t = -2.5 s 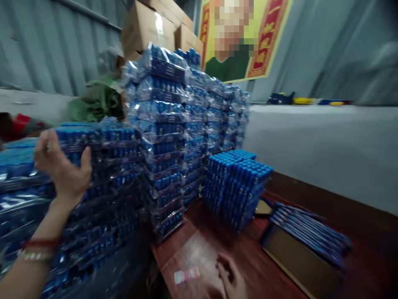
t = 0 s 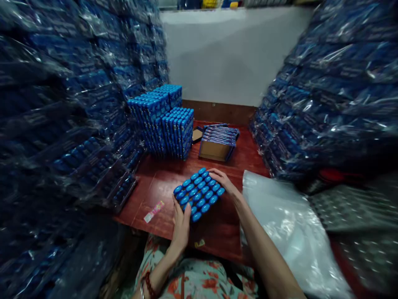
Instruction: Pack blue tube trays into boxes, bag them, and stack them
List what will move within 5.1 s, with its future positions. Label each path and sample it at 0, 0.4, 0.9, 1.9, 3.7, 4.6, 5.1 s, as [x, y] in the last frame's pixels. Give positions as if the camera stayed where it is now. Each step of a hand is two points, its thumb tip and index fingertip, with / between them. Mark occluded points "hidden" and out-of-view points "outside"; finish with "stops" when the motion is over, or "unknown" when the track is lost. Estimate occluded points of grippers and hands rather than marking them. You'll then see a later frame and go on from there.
pack of blue tubes: [198, 194] [199, 202] [201, 211] [200, 216] hidden [200, 219] [200, 219]
blue cardboard tray box: [201, 207] [191, 222] [193, 233] [199, 240] hidden [195, 245] [195, 245]
clear plastic bag: hidden hidden hidden [281, 219] [182, 190] [200, 179] [199, 172]
left hand: [188, 206]/[178, 194] [183, 201]/[174, 187] [193, 203]/[196, 197] [195, 209]/[185, 197] [191, 167]/[191, 170] [184, 163]/[176, 174] [185, 168]/[183, 171]
right hand: [209, 174]/[206, 174] [207, 180]/[205, 174] [207, 193]/[209, 190] [245, 222]/[250, 212] [212, 167]/[204, 160] [217, 168]/[220, 178] [205, 171]/[204, 167]

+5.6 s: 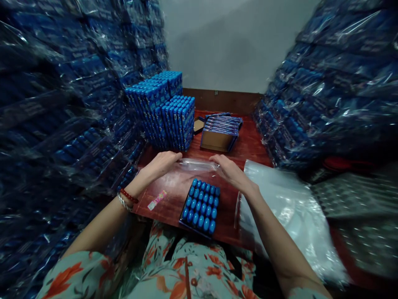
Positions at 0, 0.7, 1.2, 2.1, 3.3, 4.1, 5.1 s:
pack of blue tubes: [201, 206] [201, 214] [196, 223] [196, 224] [194, 219] [196, 178] [192, 160]
blue cardboard tray box: [196, 229] [199, 237] hidden hidden hidden [194, 188] [170, 182]
clear plastic bag: [198, 167] [209, 175] [194, 175] [200, 175] [193, 201] [201, 183] [192, 163]
left hand: [177, 162]/[177, 163] [189, 187]/[191, 191] [180, 190]/[180, 195] [182, 196]/[183, 195] [167, 252]/[170, 260] [170, 179]/[176, 173] [177, 142]/[184, 144]
right hand: [214, 167]/[208, 164] [219, 195]/[215, 194] [211, 188]/[209, 188] [214, 196]/[215, 192] [226, 260]/[219, 262] [231, 185]/[224, 176] [179, 142]/[177, 142]

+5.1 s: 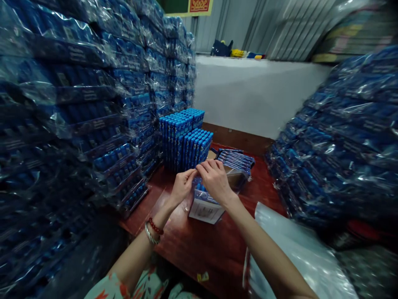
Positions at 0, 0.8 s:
right hand: [199, 171]/[197, 170] [300, 224]/[284, 212]

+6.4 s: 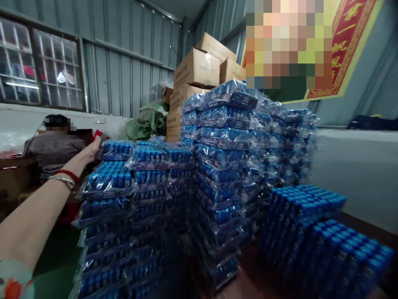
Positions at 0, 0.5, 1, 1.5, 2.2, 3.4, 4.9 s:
pack of blue tubes: [349, 249] [349, 249] [361, 253] outside outside outside outside

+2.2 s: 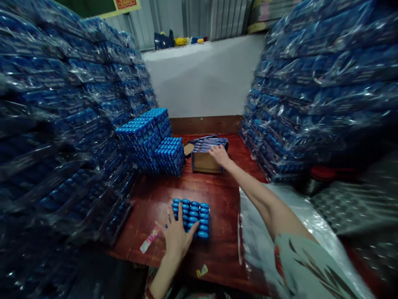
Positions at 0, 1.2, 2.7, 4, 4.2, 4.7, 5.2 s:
pack of blue tubes: [191, 218] [187, 226] [192, 237] [192, 233] stops
blue cardboard tray box: [206, 163] [186, 199] [207, 240] [168, 244] stops
clear plastic bag: hidden hidden [282, 238] [274, 231] [264, 233] [224, 210] [196, 195]
left hand: [197, 220]/[182, 204] [176, 225]/[165, 219] unknown
right hand: [212, 152]/[209, 152] [202, 199]/[191, 191] [214, 232]/[210, 223] [244, 203]/[246, 212] [234, 202]/[234, 208] [231, 193]/[222, 193] [226, 180]/[224, 184]

